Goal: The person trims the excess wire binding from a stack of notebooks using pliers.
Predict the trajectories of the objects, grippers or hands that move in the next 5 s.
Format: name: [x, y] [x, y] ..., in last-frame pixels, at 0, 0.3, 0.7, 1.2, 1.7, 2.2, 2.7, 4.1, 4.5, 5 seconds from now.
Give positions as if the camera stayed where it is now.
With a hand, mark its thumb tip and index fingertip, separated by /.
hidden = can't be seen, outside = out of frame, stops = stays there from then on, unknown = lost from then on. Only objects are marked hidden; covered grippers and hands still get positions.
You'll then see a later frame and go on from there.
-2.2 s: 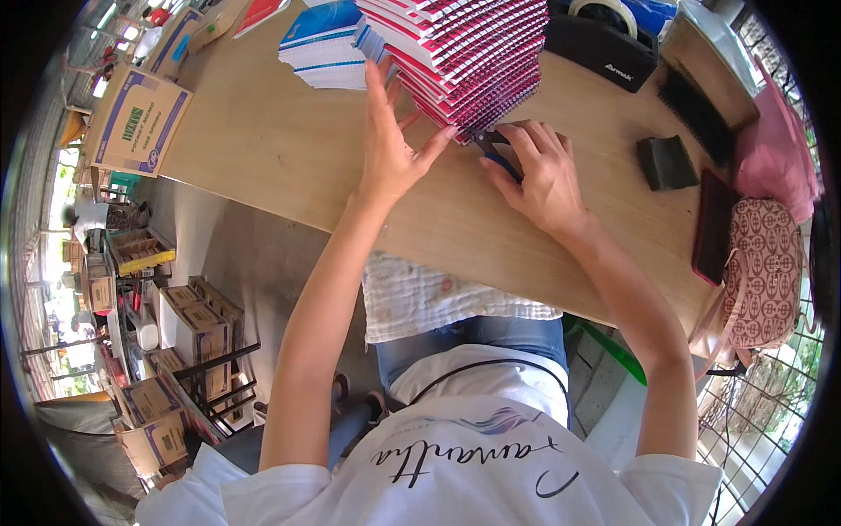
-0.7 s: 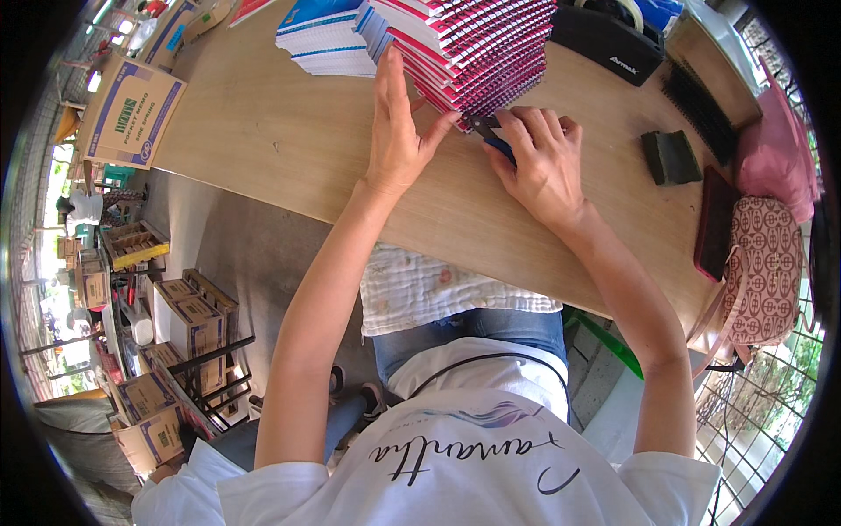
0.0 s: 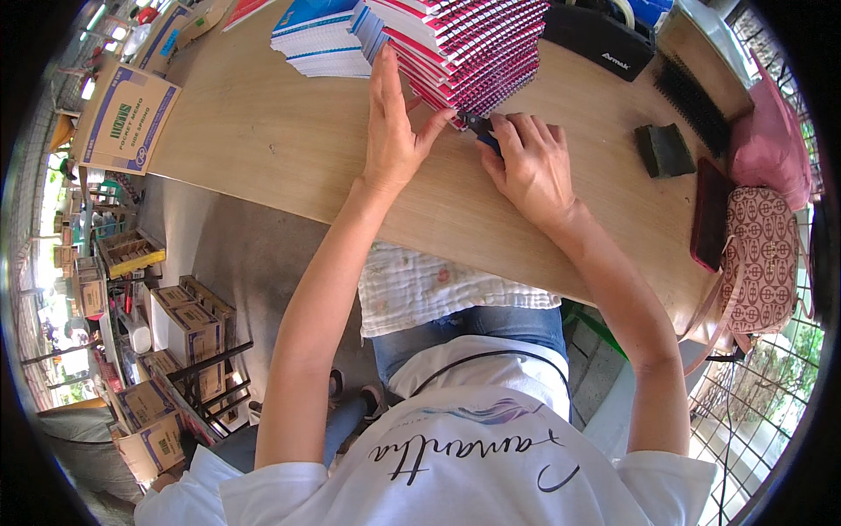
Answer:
blue-handled pliers: [484, 131] [514, 132] [563, 149] [548, 150] [500, 137] [492, 136] [493, 125] [486, 87] [524, 127] [566, 180]
left hand: [454, 112]/[384, 50] [471, 128]/[384, 51] [474, 104]/[381, 46] [478, 120]/[376, 54] [458, 113]/[357, 51] [458, 109]/[365, 51] [461, 108]/[370, 49] [467, 106]/[381, 45] [467, 108]/[382, 46] [462, 114]/[369, 49]
right hand: [487, 150]/[494, 124] [505, 139]/[513, 135] [564, 121]/[543, 128] [545, 130]/[531, 132] [499, 154]/[515, 123] [490, 153]/[510, 128] [488, 138]/[514, 124] [498, 121]/[496, 104] [514, 114]/[500, 99] [554, 196]/[565, 174]

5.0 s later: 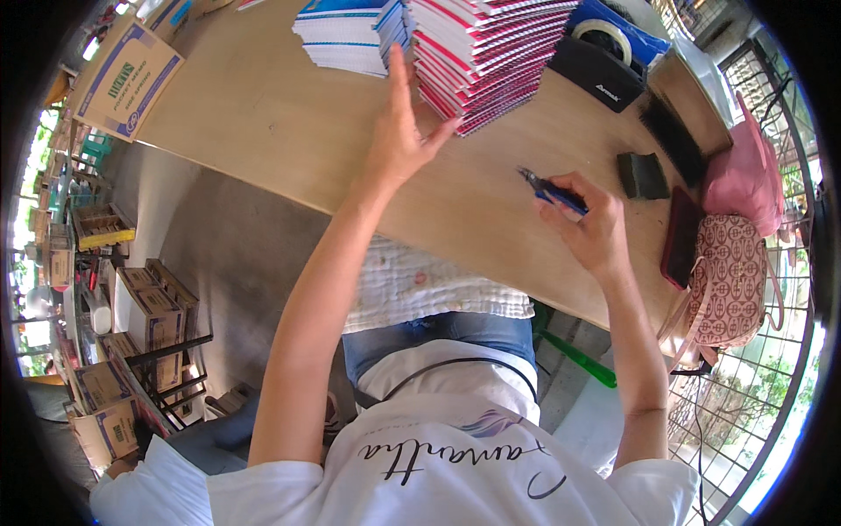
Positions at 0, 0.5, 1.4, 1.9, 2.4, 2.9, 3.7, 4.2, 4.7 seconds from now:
blue-handled pliers: [553, 192] [503, 145] [494, 142] [497, 140] [491, 151] [492, 147] [491, 152] [512, 164] [483, 152]
left hand: [464, 122]/[392, 47] [457, 125]/[399, 45] [455, 117]/[419, 51] [454, 114]/[419, 52] [460, 118]/[411, 47] [460, 121]/[414, 50] [465, 126]/[420, 48] stops
right hand: [541, 205]/[553, 187] [493, 161]/[505, 133] [486, 156]/[499, 125] [488, 145]/[492, 144] [482, 165]/[501, 143] [486, 150]/[494, 161] [485, 165]/[503, 145] [484, 143]/[492, 154] [479, 167]/[494, 153]

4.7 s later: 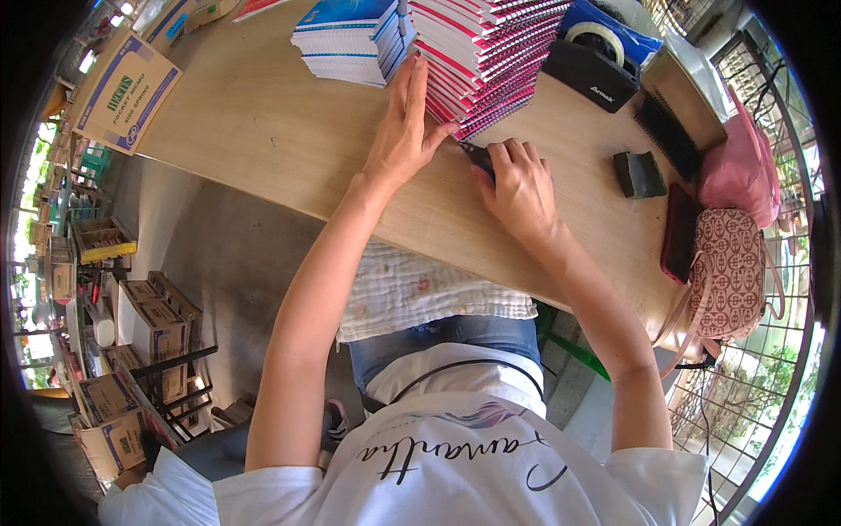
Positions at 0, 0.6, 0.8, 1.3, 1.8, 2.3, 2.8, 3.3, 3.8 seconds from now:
blue-handled pliers: [481, 158] [487, 160] [483, 156] [490, 159] [482, 159] [513, 162] [556, 174] [562, 184] [562, 184]
stack of pink spiral notebooks: [484, 55] [484, 55] [484, 55] [484, 55] [484, 55] [484, 55] [470, 23] [524, 32] [507, 46]
right hand: [478, 173]/[492, 158] [482, 173]/[495, 156] [479, 168]/[494, 159] [487, 172]/[503, 159] [484, 172]/[498, 161] [483, 147]/[495, 149] [509, 164]/[534, 125] [571, 72]/[539, 68] [592, 97]/[547, 95]

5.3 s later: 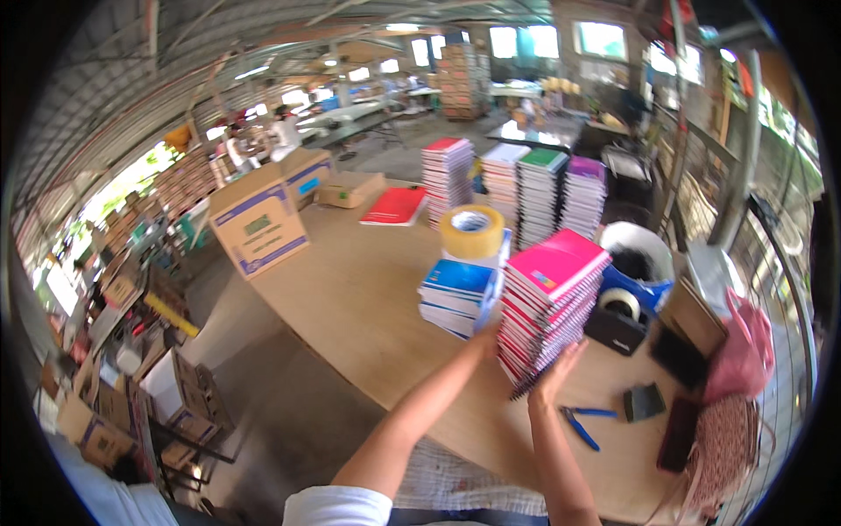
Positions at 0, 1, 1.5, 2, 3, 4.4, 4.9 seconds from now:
blue-handled pliers: [580, 419] [580, 419] [580, 419] [575, 417] [533, 398] stops
stack of pink spiral notebooks: [549, 309] [527, 305] [541, 311] stops
left hand: [519, 320]/[526, 314] [503, 258]/[526, 273] [515, 209]/[555, 236] [500, 380]/[467, 348] [505, 394]/[488, 363] [505, 388]/[499, 378] [507, 387]/[496, 380]
right hand: [573, 346]/[583, 340] [553, 320]/[592, 319] [533, 289]/[588, 254] [563, 431]/[585, 406] [520, 408]/[545, 391] [516, 407]/[544, 396] [514, 407]/[542, 395]

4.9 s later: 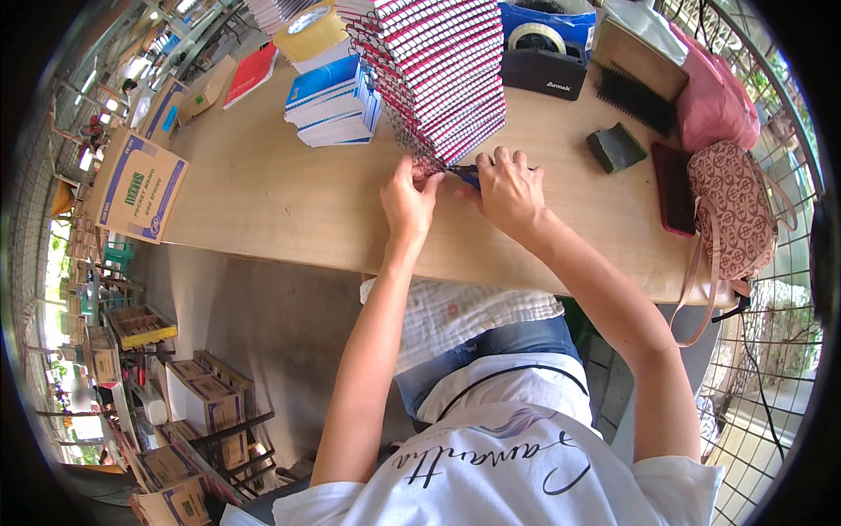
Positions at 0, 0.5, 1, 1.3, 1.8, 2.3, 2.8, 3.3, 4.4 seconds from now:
blue-handled pliers: [469, 175] [469, 173] [473, 170] [469, 171] [468, 171] [468, 166] [470, 164] [460, 168] [465, 157]
left hand: [441, 173]/[424, 169] [440, 172]/[425, 167] [438, 170]/[426, 153] [435, 170]/[423, 154] [434, 169]/[422, 155] [433, 169]/[424, 156] [429, 169]/[419, 153] [426, 166]/[420, 155] [424, 158]/[417, 148]
right hand: [460, 193]/[489, 168] [457, 192]/[486, 176] [467, 190]/[492, 168] [463, 190]/[490, 168] [459, 188]/[488, 174] [458, 184]/[488, 161] [461, 181]/[488, 159] [452, 188]/[476, 170] [460, 175]/[488, 152]

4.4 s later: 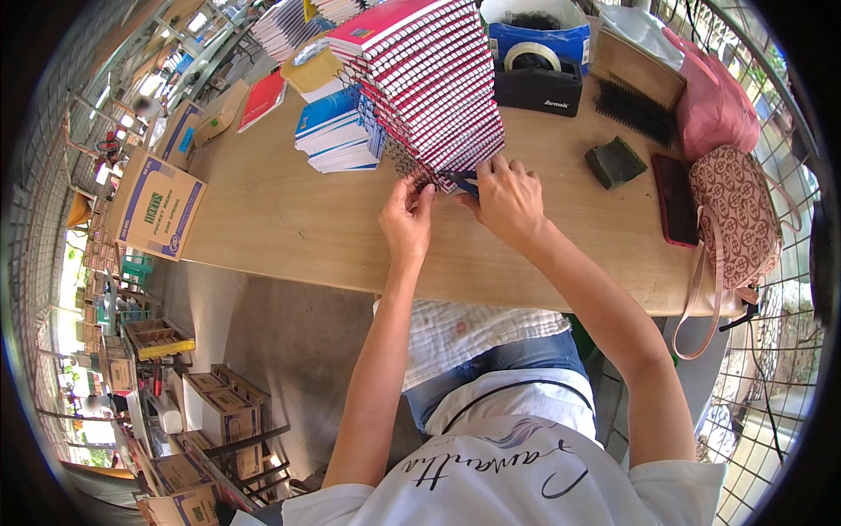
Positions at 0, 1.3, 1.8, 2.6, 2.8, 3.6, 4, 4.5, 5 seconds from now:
blue-handled pliers: [465, 181] [464, 172] [458, 173] [454, 170] [453, 173] [460, 167] [449, 170] [455, 160] [453, 157]
left hand: [427, 183]/[421, 174] [419, 178]/[415, 169] [419, 176]/[415, 168] [417, 173]/[413, 166] [417, 174]/[413, 166] [411, 172]/[408, 163] [412, 171]/[405, 160] [407, 170]/[400, 157] [405, 162]/[399, 152]
right hand: [462, 198]/[489, 175] [459, 191]/[486, 172] [451, 191]/[485, 170] [451, 187]/[482, 167] [449, 192]/[479, 179] [457, 183]/[482, 165] [445, 185]/[472, 172] [450, 179]/[481, 157] [448, 173]/[480, 152]

